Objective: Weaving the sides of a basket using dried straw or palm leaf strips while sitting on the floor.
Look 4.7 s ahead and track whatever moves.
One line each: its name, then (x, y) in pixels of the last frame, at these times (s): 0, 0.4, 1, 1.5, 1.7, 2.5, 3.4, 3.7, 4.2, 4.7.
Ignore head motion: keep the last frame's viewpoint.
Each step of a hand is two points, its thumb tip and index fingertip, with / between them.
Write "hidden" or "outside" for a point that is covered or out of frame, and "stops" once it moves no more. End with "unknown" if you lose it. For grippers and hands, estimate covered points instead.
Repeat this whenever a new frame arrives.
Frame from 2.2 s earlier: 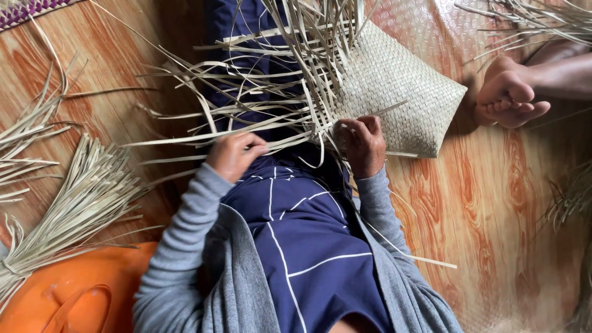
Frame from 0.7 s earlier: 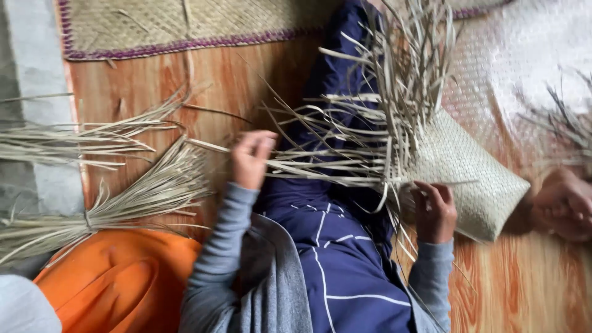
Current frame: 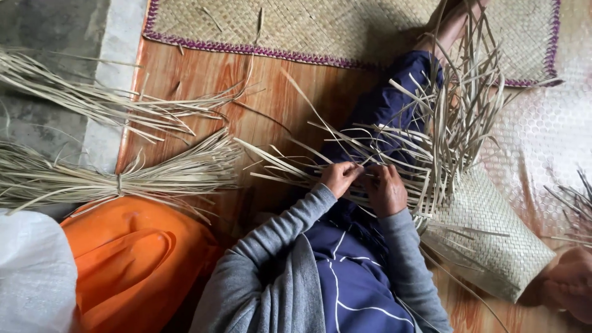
partly woven straw basket: (467, 222) (477, 221) (479, 219) (475, 229) (461, 221) (443, 221) (459, 231) (517, 249) (499, 237) (502, 246)
left hand: (363, 172)/(362, 170) (342, 138)/(339, 143) (246, 93)/(234, 81) (354, 153)/(359, 153) (370, 169)/(374, 167) (377, 151)/(384, 150) (404, 161)/(410, 161) (447, 192)/(463, 193) (382, 173)/(382, 166) (347, 130)/(344, 131)
right hand: (363, 177)/(369, 171) (362, 178)/(366, 181) (353, 185)/(356, 187) (414, 172)/(422, 163) (389, 183)/(398, 176) (496, 108)/(492, 104) (493, 104)/(488, 100) (437, 162)/(436, 153) (390, 170)/(390, 170) (415, 167)/(415, 170)

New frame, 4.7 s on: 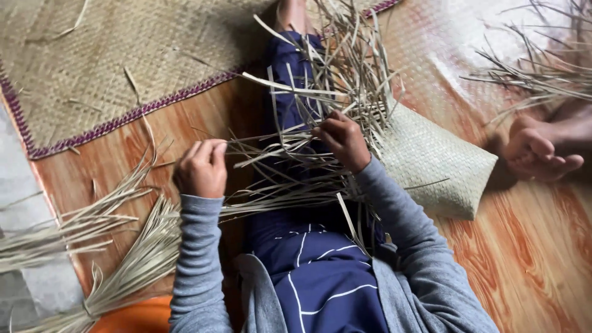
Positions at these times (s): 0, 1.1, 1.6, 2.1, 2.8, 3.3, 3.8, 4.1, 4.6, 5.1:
partly woven straw basket: (413, 155) (422, 149) (408, 146) (410, 140) (383, 130) (384, 131) (385, 139) (361, 144) (363, 153) (351, 155)
left hand: (225, 145)/(224, 148) (269, 134)/(273, 129) (282, 110)/(280, 108) (208, 112)/(212, 116) (237, 163)/(240, 163) (322, 208)/(323, 201) (283, 176)/(285, 180) (229, 189)/(233, 195) (186, 206)/(190, 209) (224, 199)/(219, 195)
right hand: (313, 131)/(316, 132) (319, 86)/(321, 85) (302, 121)/(309, 118) (317, 105)/(322, 104) (392, 143)/(388, 133) (352, 197)/(349, 191) (347, 202)/(340, 196) (307, 188)/(301, 185) (267, 186)/(271, 183) (266, 187)/(270, 187)

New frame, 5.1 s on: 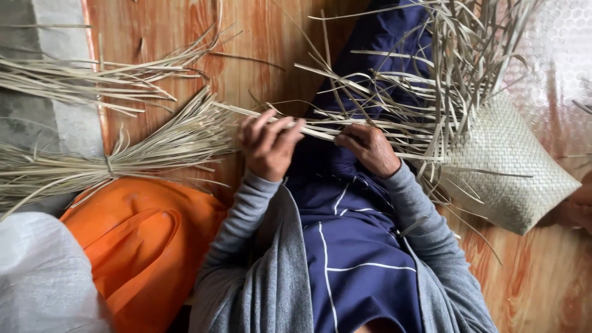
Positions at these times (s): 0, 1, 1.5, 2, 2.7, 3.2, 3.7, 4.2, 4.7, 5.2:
partly woven straw basket: (490, 157) (500, 153) (499, 157) (502, 171) (491, 170) (492, 168) (490, 154) (508, 160) (502, 151) (513, 153)
left hand: (299, 129)/(301, 122) (241, 116)/(239, 120) (314, 145)/(315, 146) (314, 135)/(313, 137) (296, 123)/(290, 115) (292, 120)/(288, 118) (285, 120)/(285, 125) (259, 114)/(205, 112) (316, 145)/(312, 144) (312, 152)/(309, 154)
right hand: (339, 138)/(340, 140) (360, 119)/(354, 120) (331, 144)/(338, 135) (335, 140)/(340, 138) (338, 138)/(341, 142) (337, 132)/(336, 127) (320, 137)/(323, 132) (334, 145)/(335, 147) (334, 144)/(337, 143) (343, 155)/(341, 153)

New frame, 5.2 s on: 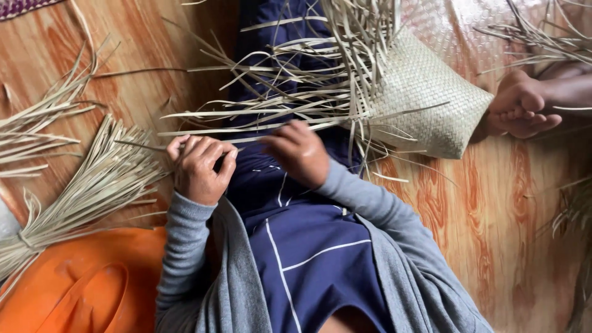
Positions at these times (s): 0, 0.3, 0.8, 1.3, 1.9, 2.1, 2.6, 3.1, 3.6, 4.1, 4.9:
partly woven straw basket: (412, 95) (414, 97) (412, 96) (419, 99) (417, 100) (416, 101) (410, 99) (413, 101) (412, 98) (402, 104) (400, 118)
left hand: (235, 148)/(233, 151) (234, 152)/(233, 152) (121, 141)/(122, 144) (114, 142)/(116, 137) (251, 143)/(244, 141) (243, 141)/(234, 141) (241, 137)/(237, 137) (157, 128)/(147, 119) (239, 141)/(245, 141) (238, 144)/(239, 151) (251, 155)/(254, 156)
right hand: (265, 142)/(263, 140) (244, 152)/(250, 154) (258, 144)/(260, 143) (265, 136)/(266, 142) (260, 145)/(262, 143) (266, 141)/(268, 140) (269, 140)/(269, 140) (272, 136)/(273, 138) (253, 144)/(261, 145) (253, 150)/(256, 147) (246, 140)/(247, 134)

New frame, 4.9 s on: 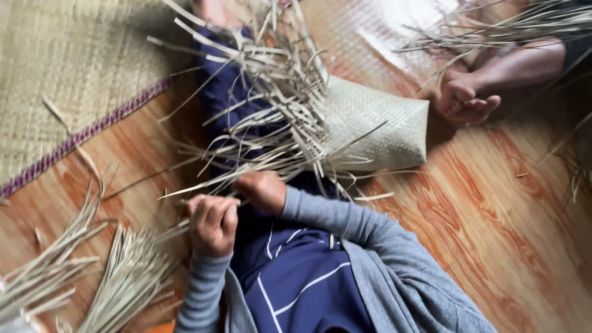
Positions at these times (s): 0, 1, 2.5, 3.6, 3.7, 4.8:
partly woven straw basket: (356, 125) (362, 115) (367, 117) (382, 129) (383, 129) (371, 131)
left hand: (236, 198)/(239, 198) (297, 170)/(296, 160) (316, 144)/(316, 138) (279, 135)/(280, 139) (282, 140)/(282, 143) (324, 162)/(318, 160)
right hand: (239, 187)/(238, 182) (302, 206)/(300, 207) (342, 149)/(336, 142) (365, 182)/(357, 190) (384, 179)/(378, 180) (329, 174)/(328, 174)

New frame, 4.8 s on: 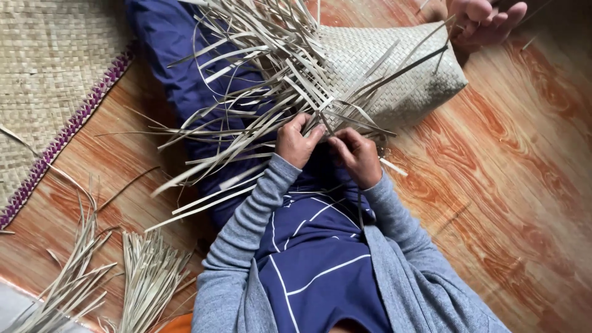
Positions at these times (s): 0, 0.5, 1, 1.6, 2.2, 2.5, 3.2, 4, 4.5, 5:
left hand: (324, 126)/(317, 126) (324, 131)/(323, 135) (328, 132)/(325, 134) (328, 126)/(325, 129) (324, 129)/(322, 132) (326, 132)/(324, 136) (323, 135)/(319, 138) (319, 133)/(316, 134) (320, 136)/(318, 136) (332, 160)/(316, 142)
right hand: (332, 140)/(330, 140) (340, 139)/(340, 134) (339, 140)/(342, 142) (334, 136)/(337, 140) (331, 135)/(336, 138) (326, 136)/(332, 139) (331, 142)/(333, 144) (327, 140)/(329, 142) (327, 144)/(331, 146) (350, 155)/(351, 148)

